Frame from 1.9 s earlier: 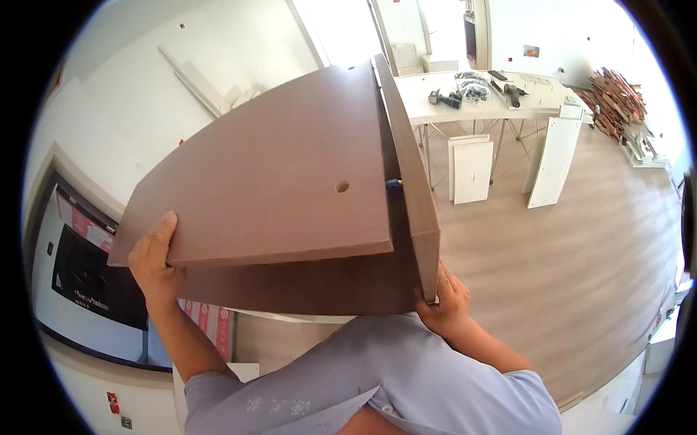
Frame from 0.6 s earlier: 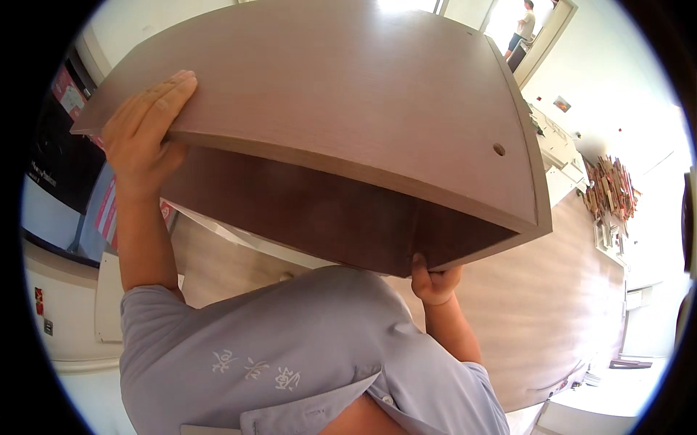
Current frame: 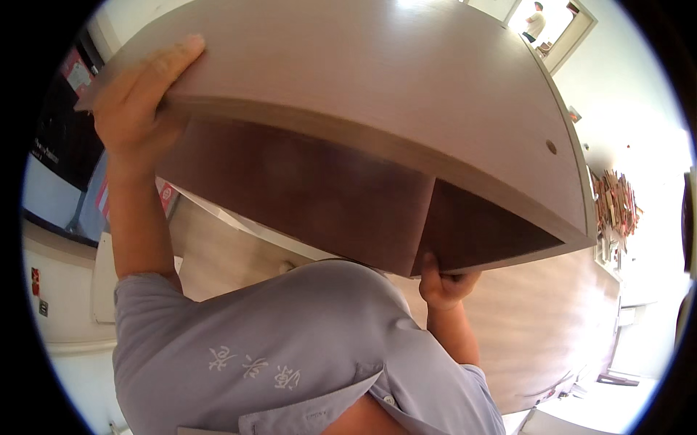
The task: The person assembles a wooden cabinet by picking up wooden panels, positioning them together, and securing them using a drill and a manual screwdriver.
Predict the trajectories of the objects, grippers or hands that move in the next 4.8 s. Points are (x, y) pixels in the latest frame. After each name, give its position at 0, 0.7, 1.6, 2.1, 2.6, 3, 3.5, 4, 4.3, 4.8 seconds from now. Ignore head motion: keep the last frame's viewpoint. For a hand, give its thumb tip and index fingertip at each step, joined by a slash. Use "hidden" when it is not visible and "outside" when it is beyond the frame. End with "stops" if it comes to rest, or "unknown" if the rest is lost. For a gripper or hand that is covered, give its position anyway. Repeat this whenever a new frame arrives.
long brown wooden panel: (348, 71) (368, 117) (283, 51) (283, 51) (283, 51) (283, 51) (283, 51) hidden hidden hidden
short brown panel with sticker: (490, 228) (484, 257) (474, 237) (449, 172) stops
left hand: (168, 76)/(198, 39) (173, 104)/(210, 66) (208, 178)/(184, 169) (320, 251)/(319, 230) (338, 229)/(333, 212) (326, 260)/(313, 248) (365, 264)/(350, 259) (392, 234)/(381, 237) (404, 215)/(396, 220) (417, 205)/(410, 212)
right hand: (428, 260)/(461, 239) (422, 267)/(455, 240) (397, 279)/(415, 259) (407, 304)/(412, 279) (495, 297)/(492, 288) (490, 256)/(483, 250) (492, 181)/(487, 179) (489, 108)/(490, 104) (482, 103)/(481, 99) (484, 84)/(482, 80)

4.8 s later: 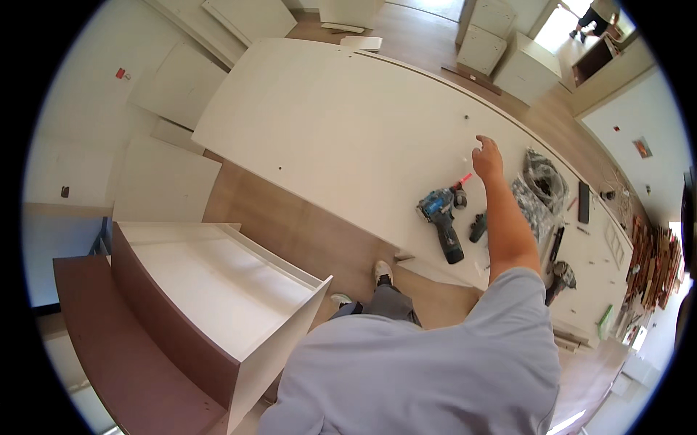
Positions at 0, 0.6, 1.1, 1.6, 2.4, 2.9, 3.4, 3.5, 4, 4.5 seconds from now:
green-handled screwdriver: (478, 225) (478, 225) (480, 227) (482, 229) (495, 222) (504, 220) (511, 226) stops
left hand: (281, 369)/(280, 368) (306, 375)/(309, 371) (276, 308)/(296, 305) (176, 342)/(175, 336) (187, 343)/(186, 338) (186, 342)/(186, 337) unknown
right hand: (479, 150)/(479, 137) (462, 129)/(459, 125) (297, 321)/(286, 318) (485, 225)/(484, 215) (496, 226)/(499, 215) (507, 223)/(508, 220) (493, 213)/(497, 208) (487, 212)/(495, 209) (471, 215)/(478, 219) (471, 216)/(477, 219)

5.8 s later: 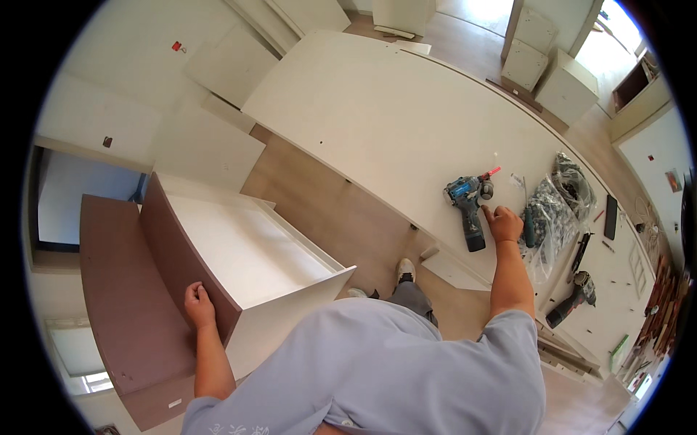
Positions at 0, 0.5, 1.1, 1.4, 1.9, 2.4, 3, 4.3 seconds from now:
handful of dark cam lock fittings: hidden hidden (347, 260) (338, 264) (321, 265) (315, 264) (328, 259) (357, 247)
left hand: (198, 287)/(198, 284) (249, 264)/(254, 262) (346, 240)/(361, 242) (336, 248)/(343, 247) (319, 248)/(327, 250) (314, 247)/(320, 250) (328, 243)/(334, 247) (353, 224)/(364, 238)
right hand: (485, 208)/(497, 219) (515, 198)/(506, 213) (355, 280)/(359, 276) (491, 219)/(498, 209) (565, 198)/(566, 194) (570, 203)/(569, 206) (568, 206)/(568, 209) (388, 244)/(385, 226)

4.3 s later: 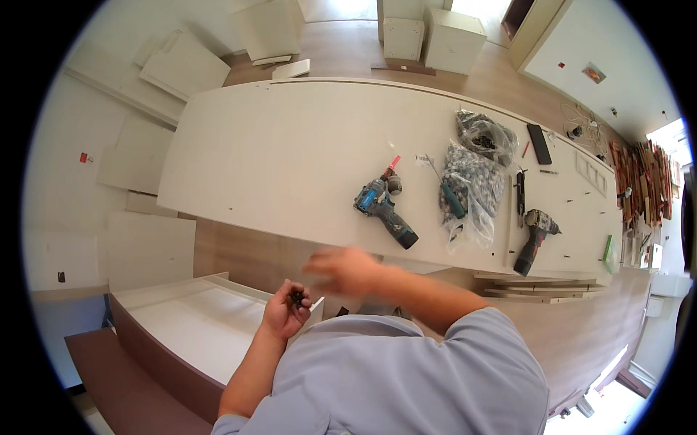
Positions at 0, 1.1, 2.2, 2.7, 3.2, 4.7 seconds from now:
green-handled screwdriver: (448, 192) (448, 192) (448, 192) (432, 172) (448, 150) (246, 425)
handful of dark cam lock fittings: (296, 298) hidden (293, 319) (273, 337) (266, 356) outside
left hand: (285, 279)/(299, 287) (186, 386)/(196, 392) (274, 298)/(293, 302) (261, 322)/(270, 321) (246, 344)/(260, 344) outside
right hand: (320, 285)/(310, 270) (498, 138)/(497, 135) (317, 300)/(311, 300) (422, 191)/(430, 171) (444, 157)/(448, 151) (261, 410)/(240, 403)

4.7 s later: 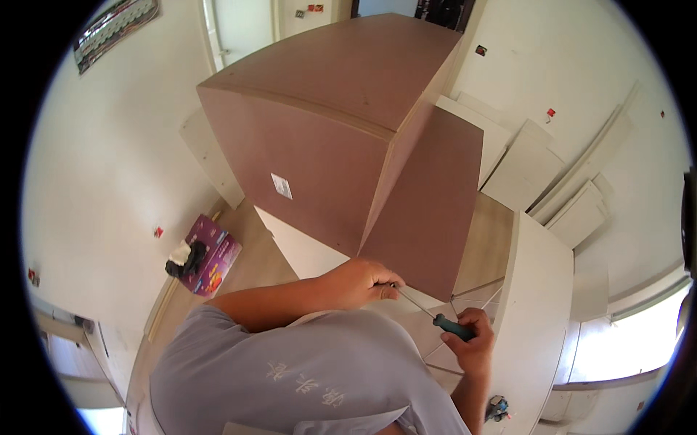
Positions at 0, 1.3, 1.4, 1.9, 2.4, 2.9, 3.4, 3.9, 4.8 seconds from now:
green-handled screwdriver: (441, 321) (403, 10) (402, 11) (350, 19) (379, 20) (384, 18) (365, 17) (405, 32) (485, 230)
handful of dark cam lock fittings: (386, 285) hidden hidden hidden hidden hidden hidden hidden (336, 257)
dark round cam lock: hidden (388, 112) (374, 106) (365, 101) (366, 105) (366, 103) (357, 100) (364, 105) (364, 105)
left hand: (397, 300)/(399, 285) (374, 86)/(368, 86) (374, 70)/(364, 78) (361, 77)/(354, 82) (370, 84)/(362, 88) (371, 81)/(372, 85) (368, 80)/(370, 87) (380, 72)/(371, 75) (351, 220)/(350, 243)
right hand: (445, 338)/(462, 323) outside outside outside outside outside outside outside (576, 195)/(565, 191)

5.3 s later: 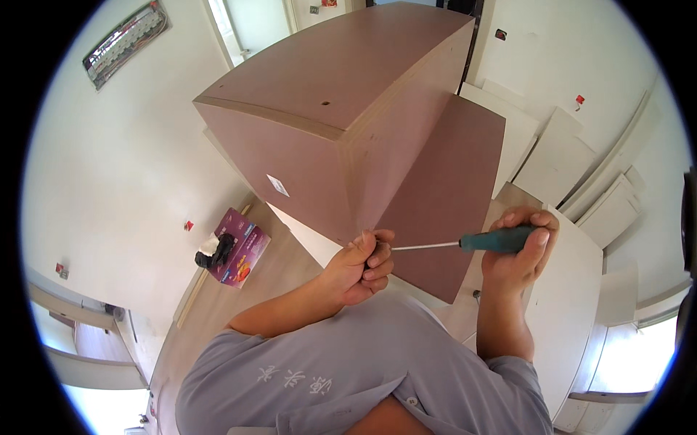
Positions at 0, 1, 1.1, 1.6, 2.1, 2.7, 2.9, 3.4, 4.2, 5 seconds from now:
green-handled screwdriver: (470, 241) (450, 245) (449, 247) (461, 208) (446, 176) (444, 161) (442, 173) (450, 233) (452, 268) (441, 191)
handful of dark cam lock fittings: (372, 257) hidden hidden hidden (387, 227) (356, 290) (350, 297) (368, 279) (373, 267) (387, 214)
dark round cam lock: hidden (388, 235) (395, 238) (388, 169) (370, 137) (363, 136) stops
dark round cam lock: hidden hidden hidden hidden hidden hidden hidden hidden (393, 267) (359, 150)
left hand: (364, 227)/(389, 239) (378, 234)/(391, 234) (381, 237)/(395, 236) (378, 163)/(396, 159) (379, 205)/(392, 211) (345, 267)/(357, 276) (345, 285)/(353, 286) (365, 258)/(375, 258) (390, 265)/(390, 261) (368, 187)/(384, 191)
right hand: (546, 231)/(536, 215) (488, 258)/(482, 238) (485, 254)/(474, 240) (479, 237)/(492, 210) (476, 219)/(480, 183) (476, 184)/(480, 152) (462, 208)/(457, 171) (469, 260)/(456, 233) (477, 280)/(465, 256) (464, 225)/(469, 192)

